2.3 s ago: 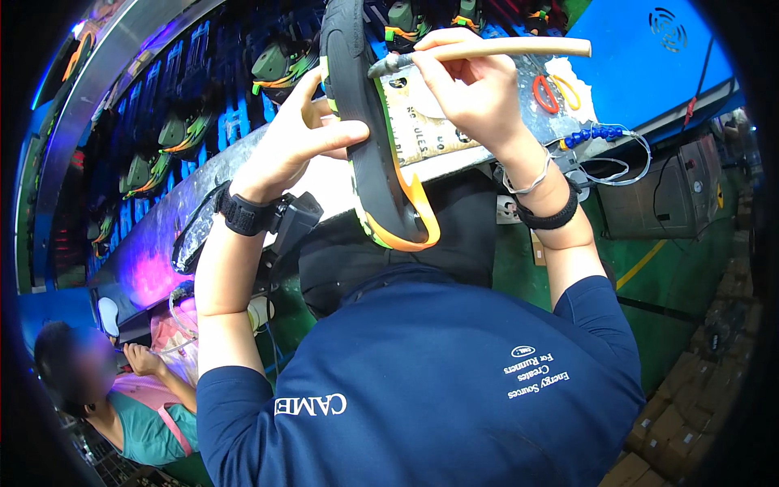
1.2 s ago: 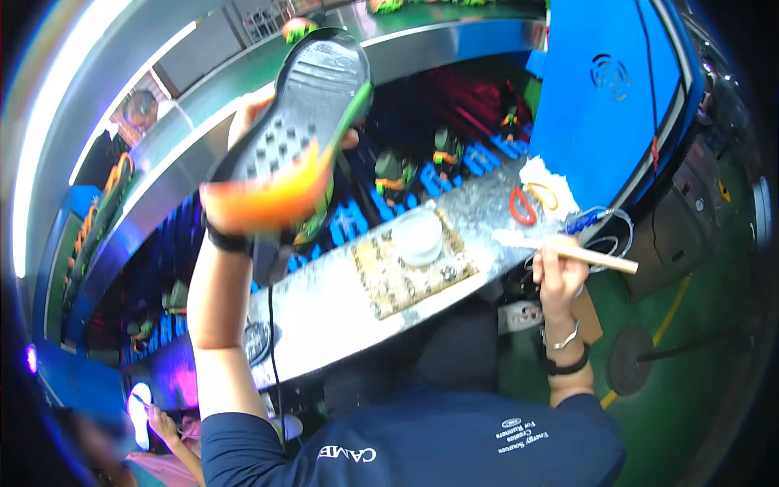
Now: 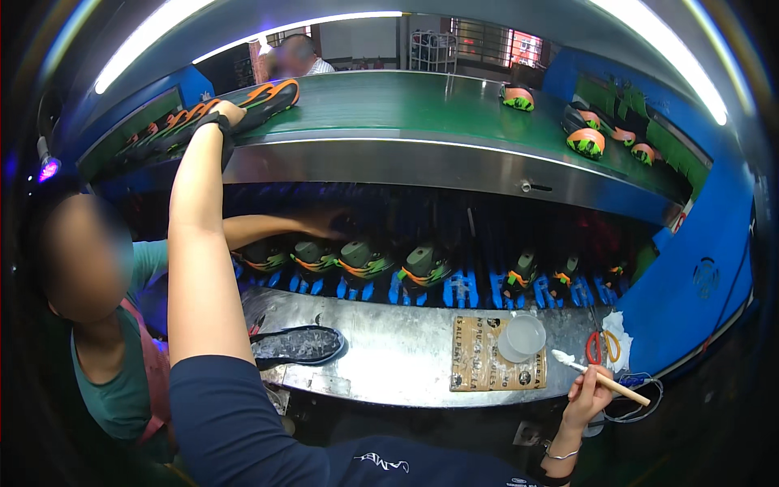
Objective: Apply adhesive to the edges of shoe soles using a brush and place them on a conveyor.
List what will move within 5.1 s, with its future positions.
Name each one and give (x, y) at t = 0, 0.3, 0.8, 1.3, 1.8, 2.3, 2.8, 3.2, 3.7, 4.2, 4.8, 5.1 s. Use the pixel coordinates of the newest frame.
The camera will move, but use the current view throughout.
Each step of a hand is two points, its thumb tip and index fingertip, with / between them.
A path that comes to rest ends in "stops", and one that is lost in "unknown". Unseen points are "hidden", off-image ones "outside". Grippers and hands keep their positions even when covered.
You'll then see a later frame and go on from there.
wooden-handled glue brush: (601, 379) (597, 378) (601, 390) (593, 344) (564, 326) (572, 330) (557, 367) (550, 382) (557, 364) (564, 373) (558, 384) (557, 376)
black sole with orange heel: (259, 107) (258, 108) (247, 100) (311, 262) (423, 380) (458, 323) (481, 331) (488, 335) (496, 346) (492, 349) (481, 343) (485, 354)
left hand: (246, 110)/(230, 110) (251, 122)/(227, 118) (255, 96)/(183, 84) (250, 222)/(291, 195) (411, 334)/(455, 343) (440, 293)/(462, 284) (478, 309)/(486, 269) (494, 314)/(500, 270) (508, 322)/(514, 273) (522, 308)/(522, 277) (497, 296)/(499, 286) (509, 306)/(511, 299)
right hand: (593, 369)/(590, 369) (588, 369)/(585, 370) (594, 382)/(592, 380) (573, 340)/(574, 336) (544, 329)/(545, 329) (552, 335)/(554, 335) (528, 372)/(527, 364) (523, 386)/(521, 378) (532, 366)/(532, 360) (535, 377)/(535, 372) (522, 388)/(521, 384) (520, 378)/(521, 374)

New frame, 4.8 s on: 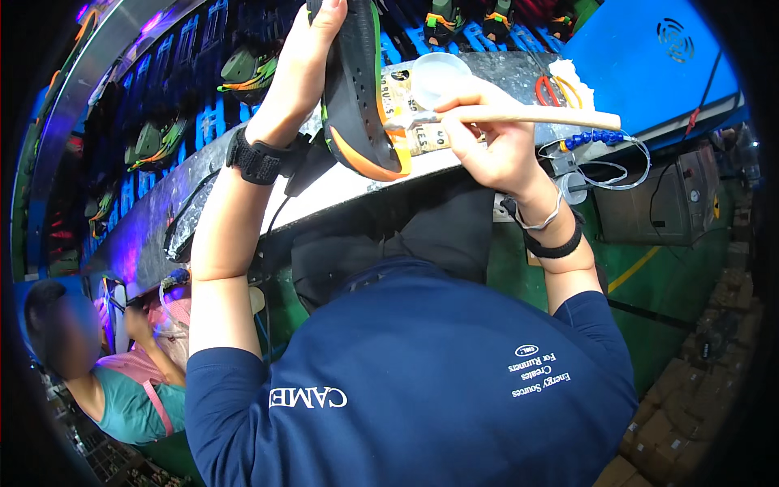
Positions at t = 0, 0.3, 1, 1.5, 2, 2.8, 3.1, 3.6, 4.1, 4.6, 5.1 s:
wooden-handled glue brush: (505, 113) (498, 100) (521, 60) (532, 39) (537, 45) (519, 115) (526, 137) (570, 74) (616, 158) (610, 155) (586, 115)
black sole with orange heel: (358, 83) (367, 92) (387, 95) (399, 100) (394, 99) (333, 60) (326, 60) (387, 44) hidden hidden hidden
left hand: (335, 3)/(358, 8) (357, 5)/(378, 14) (393, 33)/(375, 13) (421, 50)/(387, 17) (415, 56)/(385, 23) (322, 103)/(294, 32) (328, 119)/(299, 48) outside unknown
right hand: (450, 129)/(445, 122) (438, 114)/(437, 107) (457, 65)/(463, 61) (466, 39)/(474, 42) (469, 45)/(477, 43) (474, 119)/(471, 109) (481, 138)/(479, 130) (548, 67)/(540, 56) (608, 149)/(605, 143) (604, 147)/(600, 140) (577, 105)/(569, 98)

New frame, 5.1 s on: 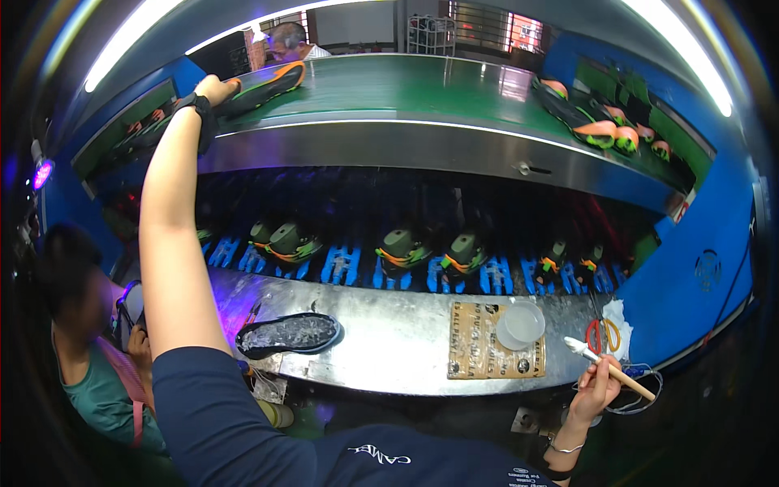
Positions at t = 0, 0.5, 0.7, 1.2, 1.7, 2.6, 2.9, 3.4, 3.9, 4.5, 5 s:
wooden-handled glue brush: (611, 369) (593, 360) (595, 362) (608, 382) (587, 329) (562, 310) (567, 311) (577, 339) (552, 354) (552, 355) (558, 342)
black sole with orange heel: (262, 89) (264, 90) (252, 81) (264, 55) (401, 276) (433, 306) (440, 303) (452, 291) (469, 312) (472, 309) (481, 320)
left hand: (237, 84)/(220, 91) (259, 100)/(239, 96) (241, 73)/(211, 61) (281, 48)/(236, 25) (343, 247)/(393, 222) (397, 267)/(449, 260) (405, 265)/(452, 255) (426, 313)/(446, 249) (461, 340)/(464, 263) (462, 318)/(469, 254) (484, 307)/(490, 251)
right hand: (607, 362)/(604, 356) (589, 352)/(585, 345) (591, 356)/(587, 348) (604, 375)/(603, 367) (569, 327)/(569, 325) (543, 319)/(545, 317) (546, 316)/(547, 315) (559, 339)/(555, 334) (521, 357)/(521, 350) (527, 356)/(525, 349) (529, 345)/(529, 339)

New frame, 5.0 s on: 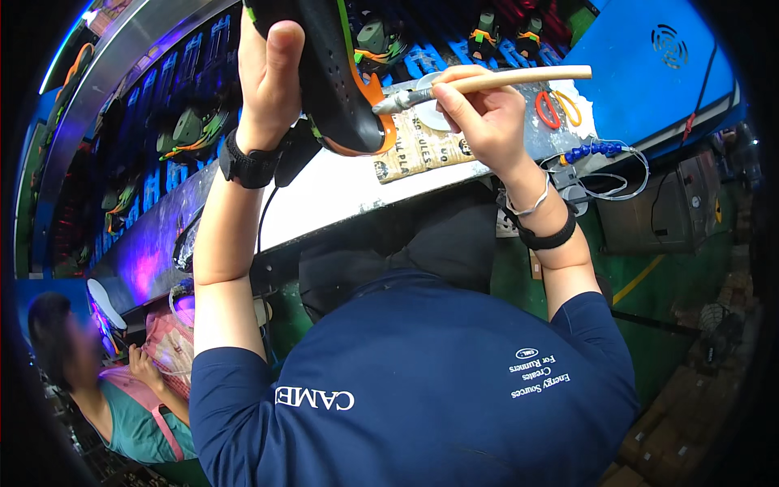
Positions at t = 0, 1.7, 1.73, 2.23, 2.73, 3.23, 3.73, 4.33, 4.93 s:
wooden-handled glue brush: (482, 82) (511, 87) (510, 93) (508, 74) (531, 42) (539, 35) (608, 149) (584, 119) (622, 149)
black sole with orange heel: (331, 71) (370, 97) (370, 97) (376, 104) (391, 109) (396, 114) outside outside outside
left hand: (276, 27)/outside (363, 22)/(381, 14) (363, 22)/(380, 14) (371, 35)/(361, 16) (396, 46)/(379, 23) (402, 60)/(386, 41) unknown
right hand: (439, 94)/(437, 88) (451, 95)/(451, 86) (450, 102)/(451, 93) (448, 87)/(452, 78) (467, 50)/(472, 48) (472, 40)/(474, 29) (584, 136)/(586, 133) (563, 107)/(564, 104) (612, 135)/(610, 133)

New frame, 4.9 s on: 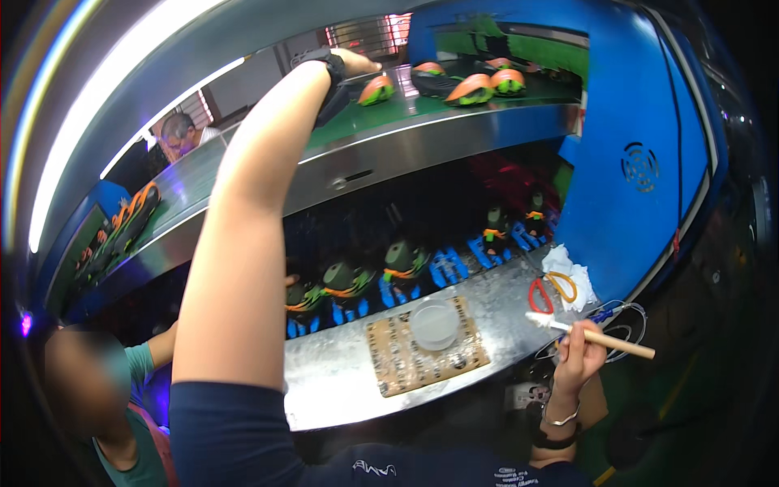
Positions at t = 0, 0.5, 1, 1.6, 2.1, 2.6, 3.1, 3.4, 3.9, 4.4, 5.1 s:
wooden-handled glue brush: (590, 335) (618, 364) (603, 359) (535, 340) (505, 331) (541, 356) (491, 298) (470, 296) (481, 300) (429, 337) (436, 341)
black sole with orange heel: (369, 88) (350, 88) (409, 98) (421, 93) (421, 93) (421, 93) hidden hidden hidden hidden hidden
black sole with orange heel: hidden hidden hidden (143, 218) (128, 214) (125, 193) (204, 303) (275, 356) (262, 324) (281, 330) (288, 333)
left hand: (387, 69)/(357, 69) (367, 96)/(353, 90) (421, 90)/(383, 97) (135, 219)/(128, 224) (114, 211)/(91, 222) (130, 178)/(103, 179) (172, 301)/(185, 281) (254, 370)/(262, 331) (252, 346)/(251, 303) (294, 368)/(289, 341) (299, 362)/(290, 339)
right hand: (578, 327)/(577, 324) (613, 358)/(610, 355) (597, 354)/(593, 349) (525, 333)/(520, 332) (495, 322)/(491, 321) (529, 350)/(528, 344) (469, 306)/(471, 305) (451, 309)/(456, 306) (458, 313)/(461, 310) (399, 350)/(399, 344) (404, 349)/(405, 341)

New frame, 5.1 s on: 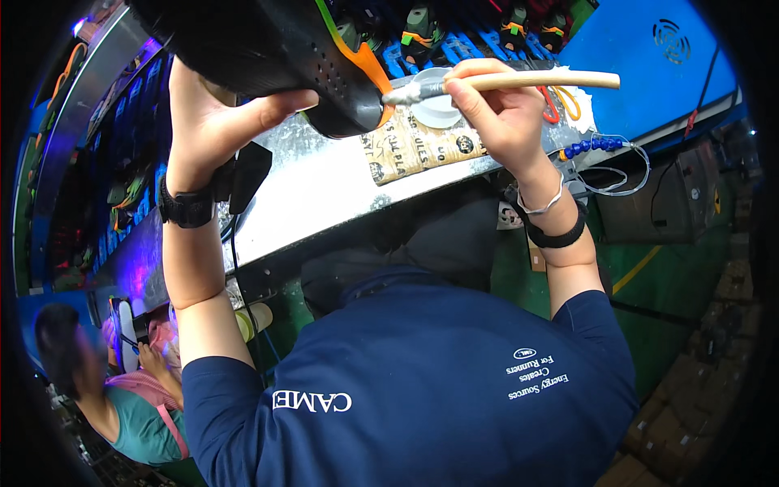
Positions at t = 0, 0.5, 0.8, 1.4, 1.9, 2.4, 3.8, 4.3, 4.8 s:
wooden-handled glue brush: (502, 80) (495, 77) (492, 63) (504, 87) (512, 80) (509, 107) (531, 46) (585, 57) (604, 137)
black sole with orange heel: (280, 51) (309, 60) (326, 73) (339, 79) (351, 90) (358, 105) (400, 120) (381, 86) hidden
left hand: (297, 101)/(280, 65) (289, 93)/(278, 54) (301, 85)/(293, 24) (307, 65)/(300, 19) (313, 73)/(313, 40) (331, 70)/(332, 34) (397, 119)/(391, 71) (356, 54)/(367, 47) unknown
right hand: (454, 88)/(453, 78) (451, 90)/(451, 85) (446, 73)/(447, 68) (449, 107)/(454, 105) (462, 93)/(464, 88) (451, 123)/(447, 117) (454, 49)/(463, 43) (552, 48)/(551, 42) (593, 129)/(589, 127)

